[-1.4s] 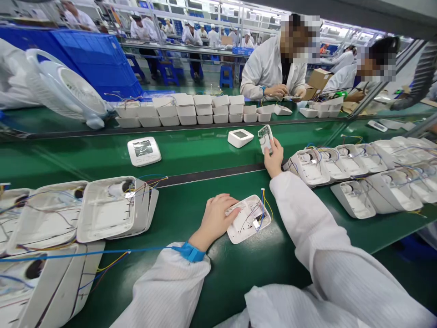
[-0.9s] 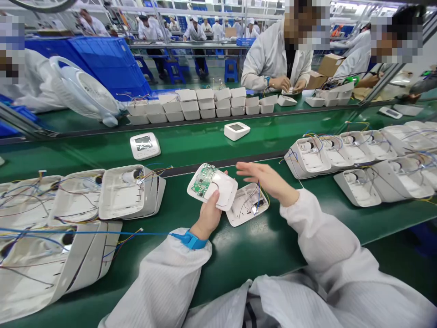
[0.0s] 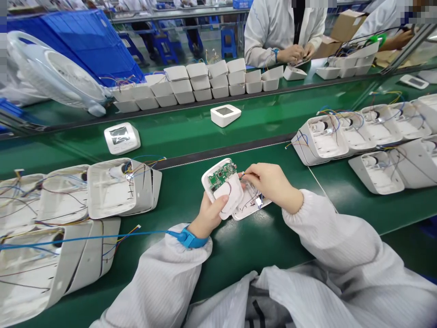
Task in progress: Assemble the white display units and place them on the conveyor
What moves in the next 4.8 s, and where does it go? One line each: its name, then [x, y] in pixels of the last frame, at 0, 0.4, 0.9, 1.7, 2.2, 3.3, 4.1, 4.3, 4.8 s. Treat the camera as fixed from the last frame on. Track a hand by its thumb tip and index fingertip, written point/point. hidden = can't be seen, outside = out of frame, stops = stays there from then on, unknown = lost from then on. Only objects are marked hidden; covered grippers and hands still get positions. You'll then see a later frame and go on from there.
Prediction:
white display panel with circuit board: [222, 186] [226, 188] [226, 188] [231, 193] [234, 178] [226, 186] [230, 185] stops
left hand: [229, 196]/[235, 178] [234, 199]/[235, 184] [235, 198]/[234, 182] [235, 201]/[241, 187] [218, 191]/[228, 172] [234, 210]/[233, 176] [236, 209]/[237, 176] stops
right hand: [244, 175]/[246, 178] [236, 186]/[239, 190] [236, 184]/[240, 188] [236, 187]/[232, 168] [241, 184]/[240, 187] [239, 190]/[237, 188] [237, 190]/[237, 192] [236, 189]/[240, 191] [247, 206]/[244, 206]

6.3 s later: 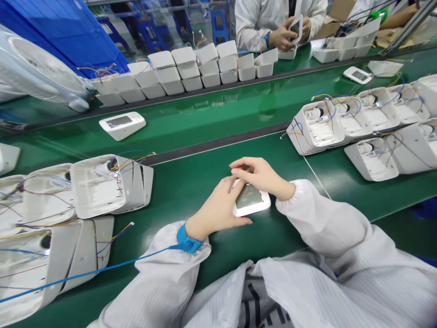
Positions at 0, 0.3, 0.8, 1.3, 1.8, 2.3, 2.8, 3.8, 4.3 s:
white display panel with circuit board: [250, 196] [242, 184] [238, 189] [240, 190] [233, 181] [227, 177] [226, 182] [211, 113] [211, 113]
white base housing with wires: [252, 208] [244, 194] [231, 177] [233, 179] [224, 167] [218, 168] [217, 174] [214, 125] [214, 125]
left hand: [252, 223]/[251, 176] [247, 200]/[235, 168] [229, 180]/[231, 185] [231, 183]/[234, 187] [219, 174]/[224, 173] [223, 180]/[203, 155] [230, 181]/[212, 169] [233, 183]/[233, 177] [232, 183]/[230, 177]
right hand: [232, 172]/[230, 168] [235, 164]/[237, 156] [236, 166]/[234, 160] [236, 164]/[237, 166] [238, 161]/[235, 156] [233, 177]/[232, 163] [228, 181]/[225, 168] [236, 148]/[230, 148] [237, 150]/[229, 151]

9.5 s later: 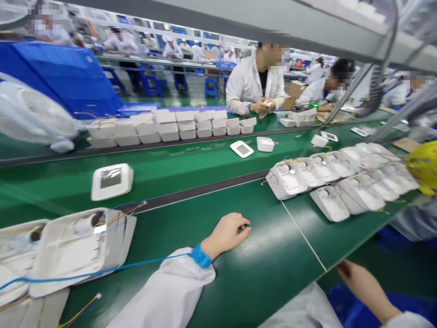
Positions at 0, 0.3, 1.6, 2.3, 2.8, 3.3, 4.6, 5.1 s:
white display panel with circuit board: [241, 149] [241, 149] [241, 149] [241, 149] [241, 149] [241, 149] [175, 209] [201, 232]
white base housing with wires: [266, 144] [266, 144] [266, 144] [266, 144] [266, 144] [266, 144] [221, 166] [245, 237]
left hand: [249, 230]/[251, 228] [246, 218]/[248, 219] [237, 226]/[237, 220] [230, 234]/[228, 226] [233, 218]/[231, 209] [212, 203]/[217, 204] [176, 206]/[179, 195] [205, 229]/[214, 212]
right hand: [344, 263]/[348, 270] [333, 233]/[330, 242] unknown

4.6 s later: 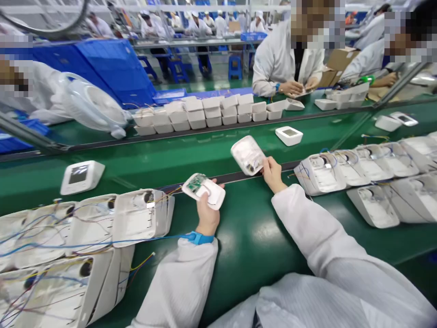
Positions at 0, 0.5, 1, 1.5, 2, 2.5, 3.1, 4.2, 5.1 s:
white display panel with circuit board: [203, 190] [233, 212] [230, 214] [234, 217] [237, 218] [240, 218] [241, 217] [248, 222] [248, 207]
white base housing with wires: [248, 155] [269, 229] [259, 226] stops
left hand: [207, 191]/[208, 181] [233, 215]/[241, 200] [234, 221]/[242, 205] [240, 227]/[248, 211] [242, 227]/[246, 211] [246, 230]/[248, 211] [248, 227]/[249, 213] [252, 231]/[260, 220] [253, 236]/[244, 197]
right hand: [264, 160]/[261, 167] [276, 206]/[273, 208] [257, 207]/[251, 210] [256, 205]/[253, 206] [253, 210]/[255, 213] [250, 214]/[253, 218] [252, 212]/[254, 216] [254, 218]/[248, 200] [246, 227]/[245, 233]

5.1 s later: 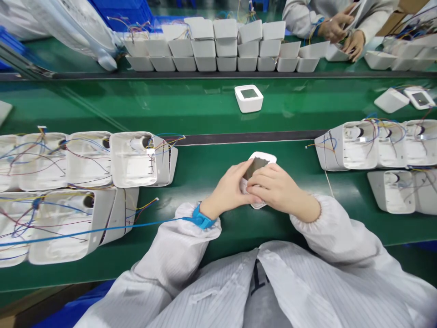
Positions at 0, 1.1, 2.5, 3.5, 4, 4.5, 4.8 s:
white display panel with circuit board: [257, 170] [242, 172] [246, 170] [253, 173] [267, 190] stops
white base housing with wires: [259, 197] [259, 197] [259, 197] [259, 197] [268, 205] [272, 205] [272, 203]
left hand: [259, 198]/[254, 158] [246, 198]/[247, 161] [249, 193]/[253, 164] [256, 197]/[255, 161] [266, 208]/[273, 174] [267, 217]/[273, 179] [268, 210]/[270, 174]
right hand: [253, 189]/[250, 194] [252, 177]/[255, 179] [256, 196]/[262, 193] [258, 187]/[258, 190] [262, 179]/[261, 180] [263, 169]/[257, 164] [265, 164]/[262, 156]

